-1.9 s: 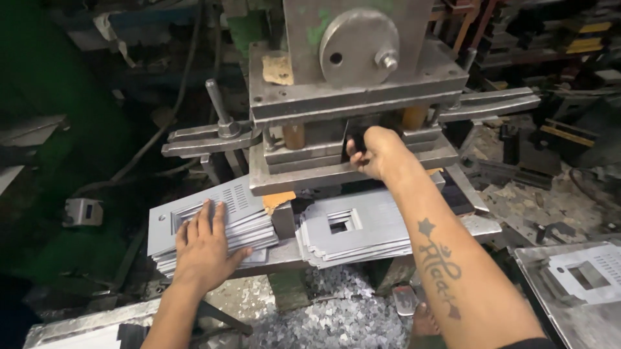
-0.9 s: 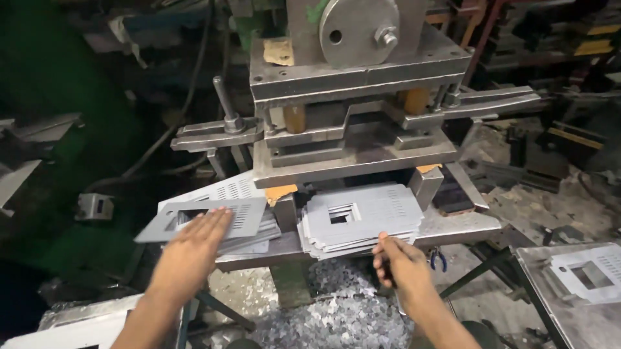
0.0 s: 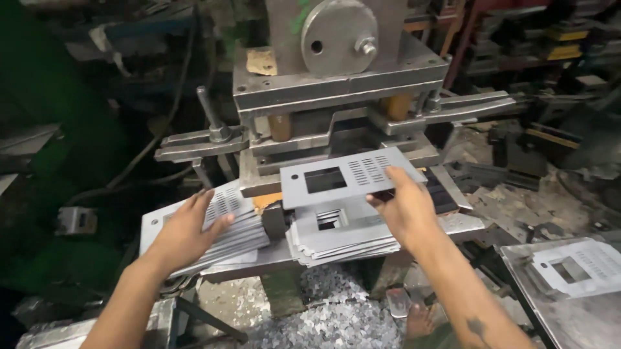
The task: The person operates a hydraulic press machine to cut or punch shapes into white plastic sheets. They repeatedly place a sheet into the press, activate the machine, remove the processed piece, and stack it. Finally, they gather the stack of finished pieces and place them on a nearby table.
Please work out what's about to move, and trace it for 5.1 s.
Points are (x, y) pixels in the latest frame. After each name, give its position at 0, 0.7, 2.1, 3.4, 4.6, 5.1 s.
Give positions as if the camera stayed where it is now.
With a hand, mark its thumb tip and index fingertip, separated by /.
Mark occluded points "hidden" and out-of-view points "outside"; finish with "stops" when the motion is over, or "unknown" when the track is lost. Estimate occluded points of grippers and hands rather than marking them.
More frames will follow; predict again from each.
white slotted sheet: (349, 177) (352, 142) (350, 135) (338, 208) stops
white slotted sheet: (197, 215) (197, 215) (197, 215) (272, 239) (347, 127) (349, 125)
left hand: (231, 217)/(208, 190) (237, 241)/(204, 197) (238, 241)/(203, 198) (285, 264)/(296, 226) (241, 249)/(200, 201) (240, 250)/(201, 201)
right hand: (392, 166)/(383, 164) (357, 160)/(350, 163) (350, 144)/(347, 139) (314, 248)/(307, 254) (338, 142)/(331, 149) (345, 141)/(339, 138)

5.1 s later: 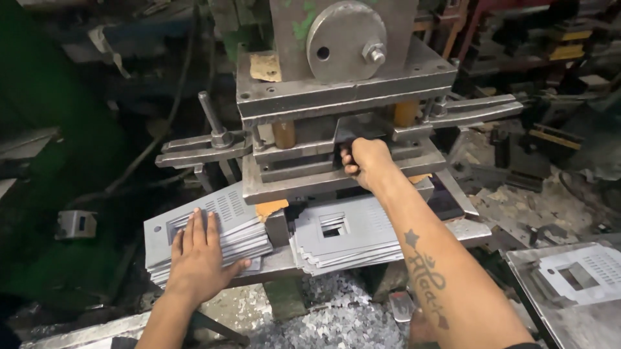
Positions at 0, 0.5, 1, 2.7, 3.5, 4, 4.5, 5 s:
white slotted sheet: (359, 134) (359, 135) (360, 141) (349, 227) stops
white slotted sheet: (200, 219) (200, 219) (200, 219) (172, 259) (350, 154) (359, 137) stops
left hand: (248, 262)/(208, 212) (248, 263)/(208, 212) (247, 259)/(209, 212) (153, 302)/(155, 276) (233, 232)/(211, 211) (235, 268)/(197, 219) (228, 265)/(196, 220) (228, 267)/(197, 220)
right hand: (355, 150)/(349, 147) (353, 150)/(347, 147) (358, 148)/(350, 139) (368, 347)/(365, 346) (373, 156)/(368, 159) (352, 149)/(345, 148) (356, 151)/(354, 146) (350, 153)/(348, 149)

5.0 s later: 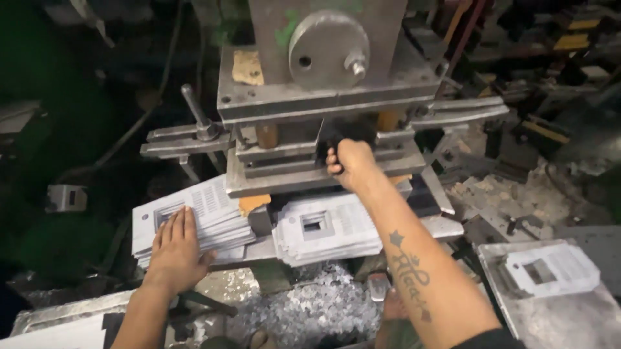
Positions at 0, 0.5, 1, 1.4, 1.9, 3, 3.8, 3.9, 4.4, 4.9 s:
white slotted sheet: (345, 136) (342, 141) (344, 136) (342, 140) (344, 139) (337, 215) (322, 219) stops
white slotted sheet: (186, 211) (186, 211) (186, 211) (186, 211) (186, 211) (189, 206) (279, 235) (310, 215) (334, 146) (344, 140)
left hand: (214, 253)/(185, 209) (210, 255)/(182, 208) (214, 255)/(184, 208) (215, 256)/(183, 209) (213, 258)/(182, 209) (185, 237)/(185, 217) (262, 293)/(261, 255) (250, 258)/(242, 220) (224, 252)/(189, 206) (225, 250)/(187, 204)
right hand: (336, 149)/(333, 146) (334, 149)/(331, 147) (332, 146)/(331, 148) (334, 151)/(329, 148) (333, 148)/(329, 148) (364, 236)/(361, 239) (302, 257)/(296, 252) (335, 234)/(330, 227) (342, 167)/(338, 168) (339, 143)/(333, 148)

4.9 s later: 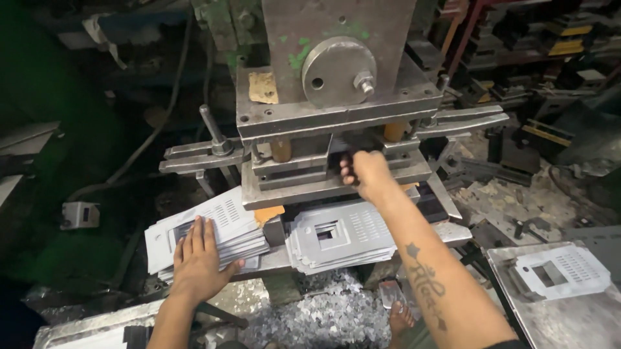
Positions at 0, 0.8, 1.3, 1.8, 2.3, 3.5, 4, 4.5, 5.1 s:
white slotted sheet: (353, 150) (353, 149) (351, 152) (339, 224) (340, 225) (345, 226) stops
white slotted sheet: (200, 225) (200, 225) (200, 225) (198, 226) (149, 251) (351, 150) (357, 145) stops
left hand: (241, 262)/(203, 219) (236, 254)/(205, 220) (236, 249)/(203, 220) (199, 239)/(171, 228) (82, 287)/(95, 292) (271, 200)/(296, 203) (220, 239)/(196, 226) (230, 262)/(191, 228) (229, 260)/(190, 228)
right hand: (348, 154)/(343, 159) (347, 160)/(342, 155) (348, 157)/(340, 153) (367, 240)/(362, 244) (370, 244)/(363, 257) (345, 164)/(335, 165) (351, 158)/(345, 153) (348, 158)/(343, 154) (350, 152)/(344, 149)

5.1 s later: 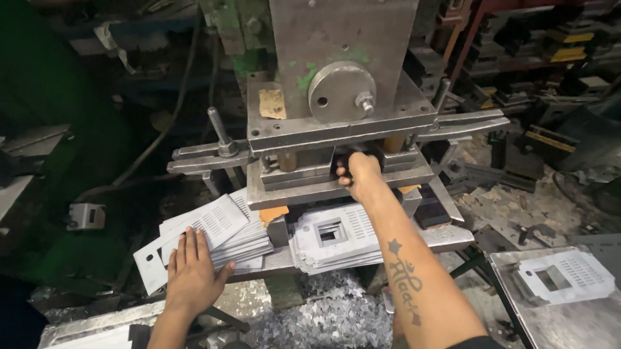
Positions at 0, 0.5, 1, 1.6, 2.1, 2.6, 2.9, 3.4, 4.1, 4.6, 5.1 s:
white slotted sheet: (357, 155) (346, 224) (345, 232) (345, 232) (345, 232) (345, 232) (345, 232) (345, 232) (345, 232) hidden hidden
white slotted sheet: (191, 241) (188, 243) (183, 249) (186, 247) (347, 168) (357, 155) (355, 152) (354, 152) (341, 183) (339, 235) (339, 235)
white slotted sheet: hidden hidden hidden hidden (203, 242) (202, 244) (200, 243) (200, 243) (200, 243) (189, 281) (336, 216)
left hand: (232, 262)/(195, 230) (154, 278)/(147, 289) (121, 293)/(137, 291) (113, 289)/(132, 278) (288, 206)/(309, 206) (225, 239)/(211, 228) (241, 264)/(209, 230) (232, 262)/(209, 229) (217, 260)/(209, 229) (194, 275)/(216, 242) (245, 270)/(274, 229)
right hand: (351, 159)/(345, 156) (369, 241)/(366, 242) (364, 259)/(360, 274) (350, 267)/(342, 279) (346, 181)/(338, 182) (352, 166)/(346, 164) (348, 166)/(344, 161) (348, 166)/(344, 160) (365, 196)/(361, 200) (355, 258)/(348, 272) (364, 226)/(358, 221)

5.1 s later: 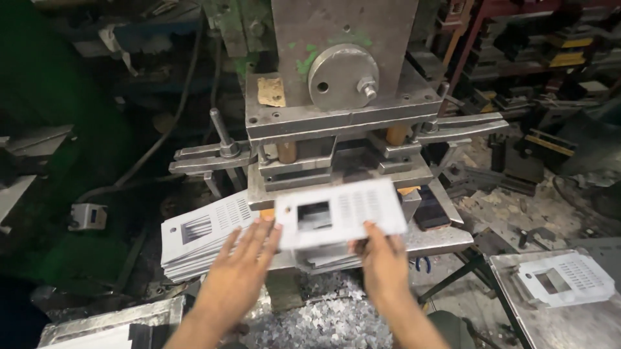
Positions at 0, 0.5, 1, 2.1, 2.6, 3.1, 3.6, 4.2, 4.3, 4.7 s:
white slotted sheet: (340, 213) (352, 159) (357, 149) (359, 151) (356, 222) (347, 234) stops
white slotted sheet: (213, 222) (213, 222) (213, 222) (213, 222) (213, 222) (214, 222) (205, 245) (332, 211) (347, 187) (358, 153)
left hand: (249, 266)/(279, 225) (249, 261)/(225, 219) (250, 265)/(224, 218) (250, 264)/(224, 218) (227, 261)/(219, 228) (208, 253)/(203, 237) (208, 271)/(200, 253) (264, 252)/(246, 222) (256, 259)/(233, 222) (249, 280)/(227, 226)
right hand: (368, 223)/(363, 218) (361, 179)/(355, 180) (355, 162)/(347, 161) (352, 158)/(347, 154) (374, 241)/(371, 244) (368, 258)/(363, 272) (357, 273)/(351, 286) (352, 224)/(347, 224) (364, 196)/(361, 195) (348, 174)/(341, 177)

